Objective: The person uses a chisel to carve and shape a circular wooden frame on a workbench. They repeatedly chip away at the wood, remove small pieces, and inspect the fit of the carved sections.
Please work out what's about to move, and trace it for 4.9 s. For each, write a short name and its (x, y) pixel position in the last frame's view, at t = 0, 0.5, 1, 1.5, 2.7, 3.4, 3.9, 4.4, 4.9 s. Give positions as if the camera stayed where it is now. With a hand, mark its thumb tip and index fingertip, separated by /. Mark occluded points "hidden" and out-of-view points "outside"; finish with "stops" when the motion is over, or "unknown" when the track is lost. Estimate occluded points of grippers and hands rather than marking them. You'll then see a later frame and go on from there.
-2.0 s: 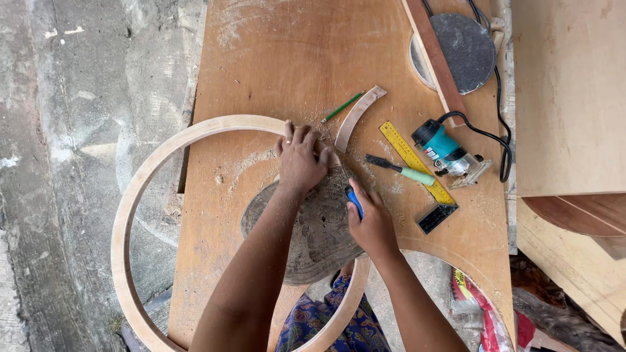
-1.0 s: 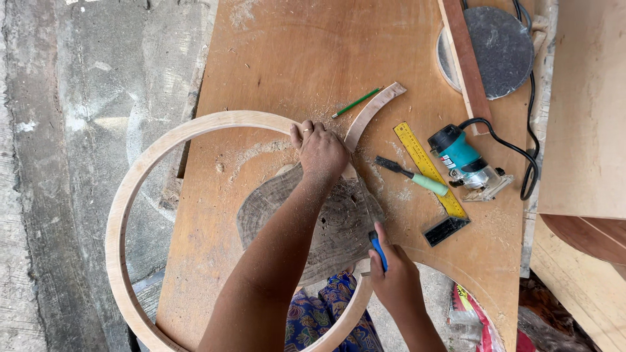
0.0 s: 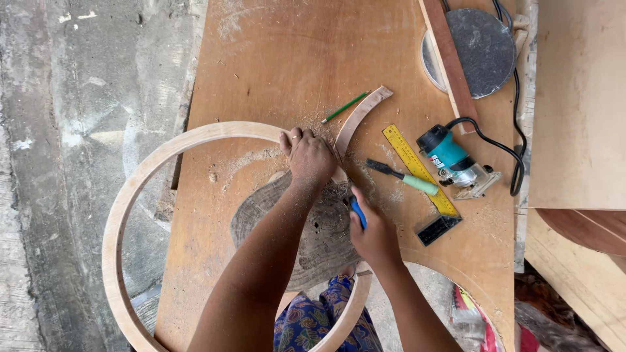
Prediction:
blue-handled hand saw: (352, 199) (354, 205) (365, 230) (368, 235) (367, 234) (364, 228) (367, 231) (351, 195) (360, 214)
right hand: (353, 214)/(352, 186) (356, 221)/(357, 192) (364, 248)/(366, 220) (368, 255)/(369, 227) (372, 253)/(370, 224) (363, 246)/(365, 218) (366, 250)/(369, 220) (352, 211)/(353, 183) (362, 232)/(361, 200)

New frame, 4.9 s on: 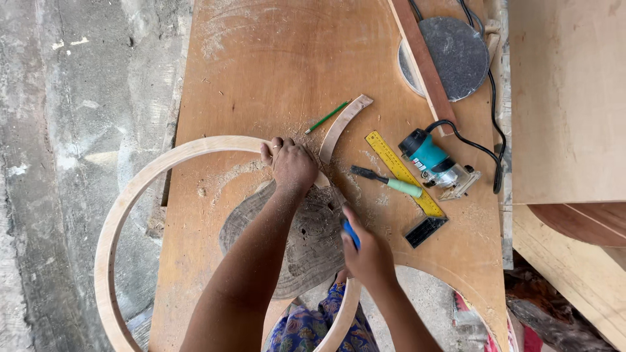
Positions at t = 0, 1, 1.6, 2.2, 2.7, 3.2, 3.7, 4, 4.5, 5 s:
open circular wooden frame: (105, 249) (104, 253) (103, 250) (113, 240) (116, 245) (133, 236) (136, 230) (131, 232) stops
blue-handled hand saw: (343, 219) (338, 210) (348, 230) (394, 298) (373, 205) (367, 217) (363, 224) (366, 236) (355, 205) (353, 200)
left hand: (305, 145)/(301, 158) (307, 146)/(303, 157) (302, 150)/(303, 158) (306, 145)/(304, 157) (307, 135)/(304, 150) (320, 142)/(313, 151) (322, 145)/(320, 154) stops
right hand: (346, 237)/(344, 205) (341, 226)/(340, 200) (347, 246)/(347, 219) (391, 313)/(399, 291) (365, 225)/(375, 201) (365, 239)/(371, 211) (362, 245)/(366, 217) (366, 258)/(370, 229) (355, 222)/(357, 197) (353, 219)/(357, 193)

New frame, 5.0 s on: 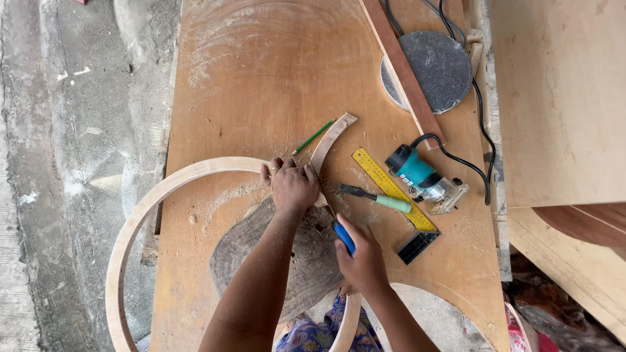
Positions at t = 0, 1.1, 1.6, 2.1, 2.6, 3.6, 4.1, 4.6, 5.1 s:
open circular wooden frame: (115, 266) (105, 284) (107, 280) (112, 273) (116, 269) (102, 272) outside hidden (31, 299)
blue-handled hand saw: (336, 223) (334, 215) (348, 240) (352, 249) (350, 242) (347, 202) stops
left hand: (305, 168)/(304, 177) (306, 168)/(304, 178) (305, 167)/(301, 173) (308, 169)/(306, 178) (309, 167)/(308, 178) (294, 158)/(291, 176) (161, 193)/(136, 178) unknown
right hand: (338, 242)/(341, 214) (335, 234)/(335, 208) (349, 260)/(349, 232) (352, 268)/(353, 241) (352, 261)/(351, 234) (306, 208)/(310, 200) (267, 206)/(274, 205) (192, 187)/(189, 153) (300, 236)/(294, 217)

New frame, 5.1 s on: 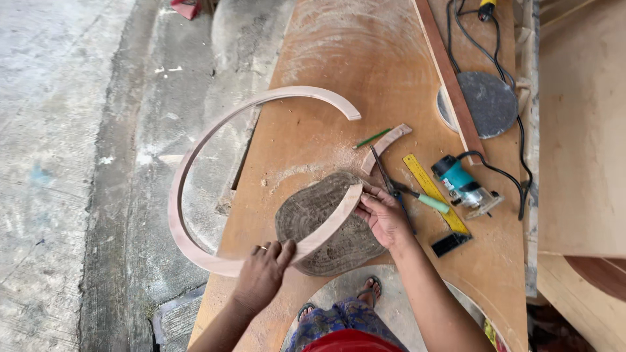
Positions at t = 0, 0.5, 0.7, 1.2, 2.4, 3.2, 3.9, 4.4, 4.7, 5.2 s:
open circular wooden frame: (177, 191) (197, 182) (197, 182) (195, 193) (180, 194) (182, 190) (184, 188) stops
green-handled chisel: (420, 197) (412, 191) (403, 190) (429, 251) (407, 270) (406, 269) (410, 269) (411, 264) stops
left hand: (284, 262)/(292, 242) (333, 297)/(332, 267) (334, 300)/(333, 269) (339, 299)/(336, 268) (341, 302)/(342, 271) stops
right hand: (363, 198)/(360, 185) (414, 197)/(411, 188) (417, 195)/(410, 185) (412, 215)/(406, 195) (382, 230)/(382, 215) (380, 228)/(381, 213) (381, 225)/(380, 213) stops

